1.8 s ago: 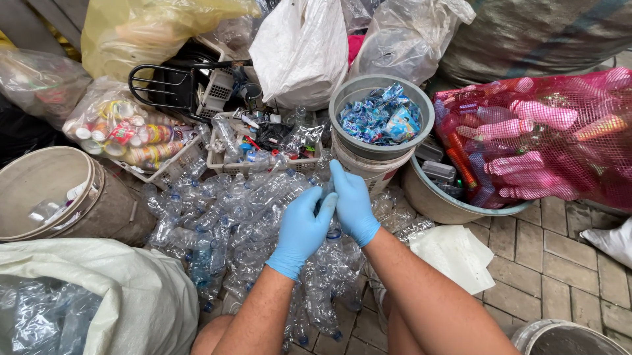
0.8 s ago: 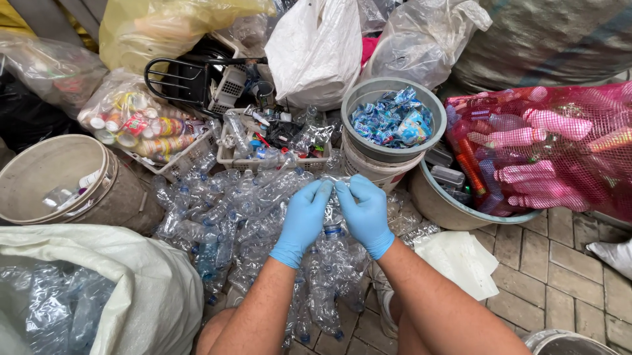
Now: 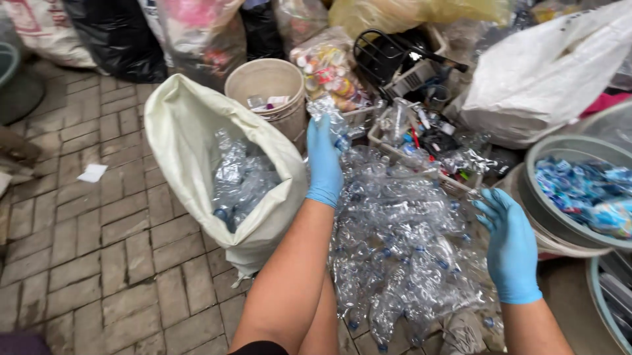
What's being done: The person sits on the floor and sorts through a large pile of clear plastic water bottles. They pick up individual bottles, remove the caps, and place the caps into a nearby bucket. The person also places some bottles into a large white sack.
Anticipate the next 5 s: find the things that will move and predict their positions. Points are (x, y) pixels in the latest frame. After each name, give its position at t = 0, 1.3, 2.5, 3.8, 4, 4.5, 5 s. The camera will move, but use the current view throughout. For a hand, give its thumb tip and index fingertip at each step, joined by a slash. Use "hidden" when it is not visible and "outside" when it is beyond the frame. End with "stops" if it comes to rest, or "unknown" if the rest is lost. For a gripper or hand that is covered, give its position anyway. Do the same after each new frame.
clear plastic bottle with blue neck ring: hidden hidden (476, 228) (413, 191) (418, 199) (423, 191) (415, 188)
left hand: (327, 118)/(324, 106) (410, 153)/(398, 148) (469, 254)/(480, 234) (418, 144)/(410, 171) (423, 152)/(416, 182) (414, 130)/(410, 152) (408, 128)/(404, 151)
right hand: (513, 205)/(496, 191) (478, 241)/(471, 232) (542, 235)/(553, 228) (404, 230)/(412, 239) (404, 237)/(409, 243) (426, 224)/(436, 230) (418, 227)/(436, 234)

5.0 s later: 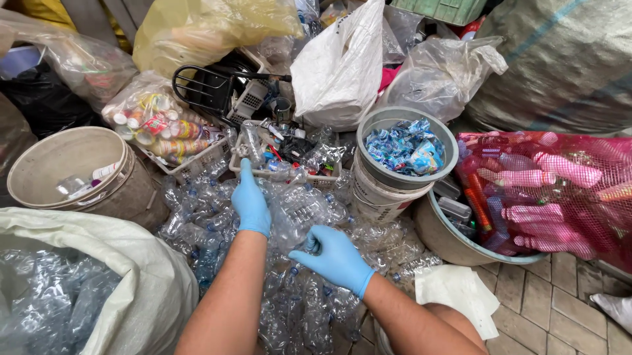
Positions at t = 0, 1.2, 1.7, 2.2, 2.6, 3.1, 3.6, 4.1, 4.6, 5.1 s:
clear plastic bottle with blue neck ring: (279, 215) (345, 158) (342, 157) (349, 161) (360, 161) (360, 161) (341, 169) (343, 166) (337, 170) (352, 168)
left hand: (248, 162)/(259, 182) (341, 195)/(345, 194) (338, 195)/(344, 194) (353, 200)/(350, 194) (353, 200)/(353, 198) (355, 205)/(352, 200) (353, 208)/(356, 211) (350, 205)/(351, 209) (346, 203)/(340, 212) (355, 201)/(365, 191)
right hand: (295, 253)/(314, 250) (345, 200)/(339, 209) (349, 198)/(348, 216) (354, 189)/(350, 211) (356, 205)/(354, 203) (359, 206)/(353, 210) (348, 220)/(350, 239) (357, 206)/(353, 219) (349, 207)/(355, 219) (377, 201)/(350, 205)

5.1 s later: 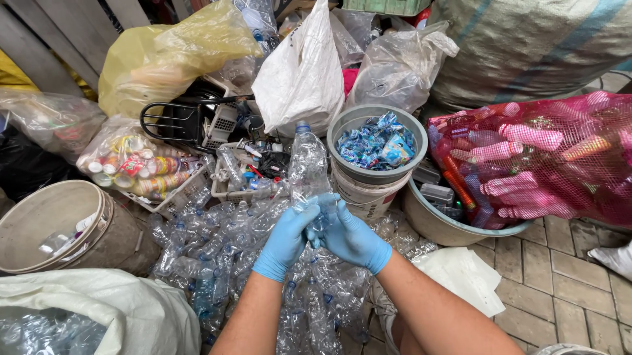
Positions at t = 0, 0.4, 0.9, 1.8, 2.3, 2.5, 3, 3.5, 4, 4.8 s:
clear plastic bottle with blue neck ring: (309, 176) (315, 173) (314, 177) (326, 171) (326, 175) (322, 177) (322, 179) (318, 178) (318, 171) (312, 178)
left hand: (318, 206)/(329, 195) (327, 208)/(334, 198) (326, 211)/(338, 198) (348, 216)/(332, 197) (345, 211)/(332, 200) (338, 209)/(329, 202) (331, 212)/(326, 211) (326, 213)/(320, 209) (341, 221)/(328, 209) (329, 204)/(310, 200)
right hand: (338, 202)/(314, 211) (323, 209)/(312, 221) (316, 213)/(318, 237) (316, 215)/(312, 216) (317, 221)/(312, 220) (316, 225)/(310, 221) (318, 231)/(311, 223) (306, 232)/(304, 230) (305, 217)/(304, 226) (311, 213)/(316, 229)

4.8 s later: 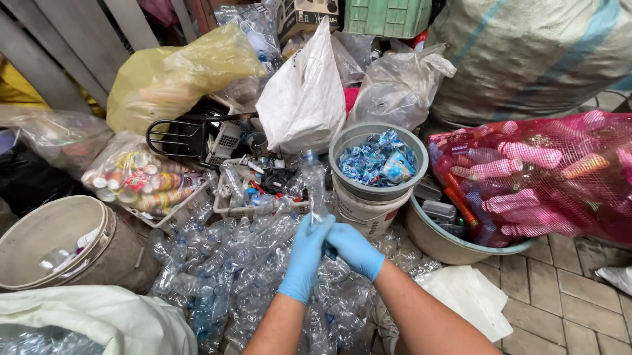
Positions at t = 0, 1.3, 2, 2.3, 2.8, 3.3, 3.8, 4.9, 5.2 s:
clear plastic bottle with blue neck ring: (315, 192) (300, 239) (293, 241) (292, 230) (287, 228) (290, 235) (295, 225) (302, 198) (304, 199)
left hand: (331, 218)/(313, 214) (303, 212)/(299, 212) (287, 202)/(282, 223) (291, 207)/(301, 210) (277, 196)/(272, 223) (258, 187)/(274, 218) (279, 198)/(297, 223) (319, 210)/(322, 217) (319, 217)/(315, 205)
right hand: (314, 228)/(319, 244) (303, 273)/(313, 270) (292, 277)/(311, 286) (287, 270)/(306, 276) (286, 264)/(306, 273) (292, 270)/(304, 271) (298, 258)/(307, 259) (310, 232)/(317, 248) (324, 229)/(323, 241)

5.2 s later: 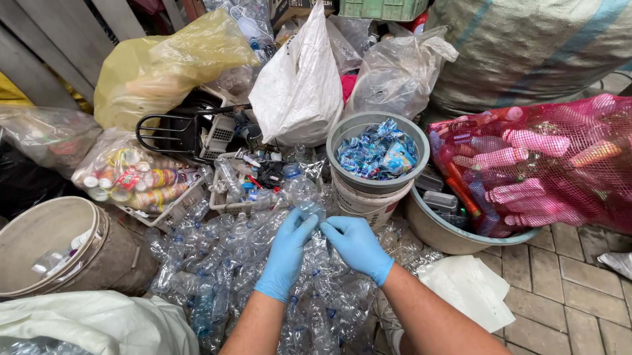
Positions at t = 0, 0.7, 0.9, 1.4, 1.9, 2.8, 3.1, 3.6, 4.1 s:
clear plastic bottle with blue neck ring: (303, 197) (297, 229) (294, 229) (287, 237) (308, 259) (332, 247) (335, 257) (318, 245) (311, 250)
left hand: (320, 216)/(315, 203) (273, 202)/(288, 229) (271, 206)/(286, 208) (265, 200)/(274, 223) (311, 222)/(317, 246) (337, 214)/(343, 240) (345, 235)/(347, 260) (321, 221)/(314, 252) (317, 227)/(310, 246)
right hand: (325, 228)/(324, 240) (306, 260)/(309, 257) (319, 252)/(306, 247) (296, 280)/(297, 281) (307, 289)/(306, 296) (324, 275)/(329, 278) (331, 285)/(332, 281) (311, 271)/(316, 274) (299, 284)/(307, 286)

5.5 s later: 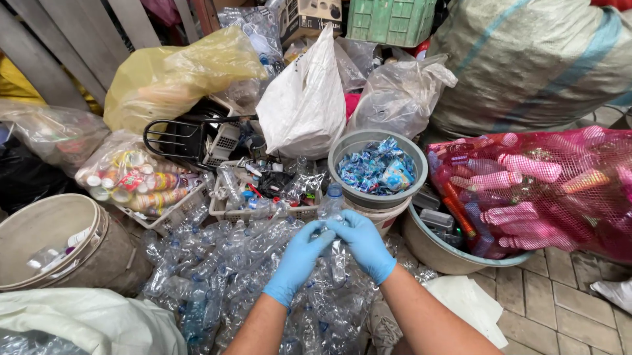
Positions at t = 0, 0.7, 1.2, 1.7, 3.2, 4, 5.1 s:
clear plastic bottle with blue neck ring: (334, 227) (332, 233) (327, 235) (339, 247) (327, 248) (324, 246) (325, 232)
left hand: (336, 233)/(330, 223) (328, 227)/(330, 217) (310, 221)/(318, 212) (323, 230)/(337, 228) (316, 241)/(315, 225) (310, 234)/(314, 221) (328, 241)/(329, 234)
right hand: (323, 219)/(327, 223) (329, 222)/(328, 211) (322, 225)/(319, 220) (358, 202)/(319, 224) (330, 217)/(314, 218) (330, 221)/(313, 222) (327, 213)/(323, 209)

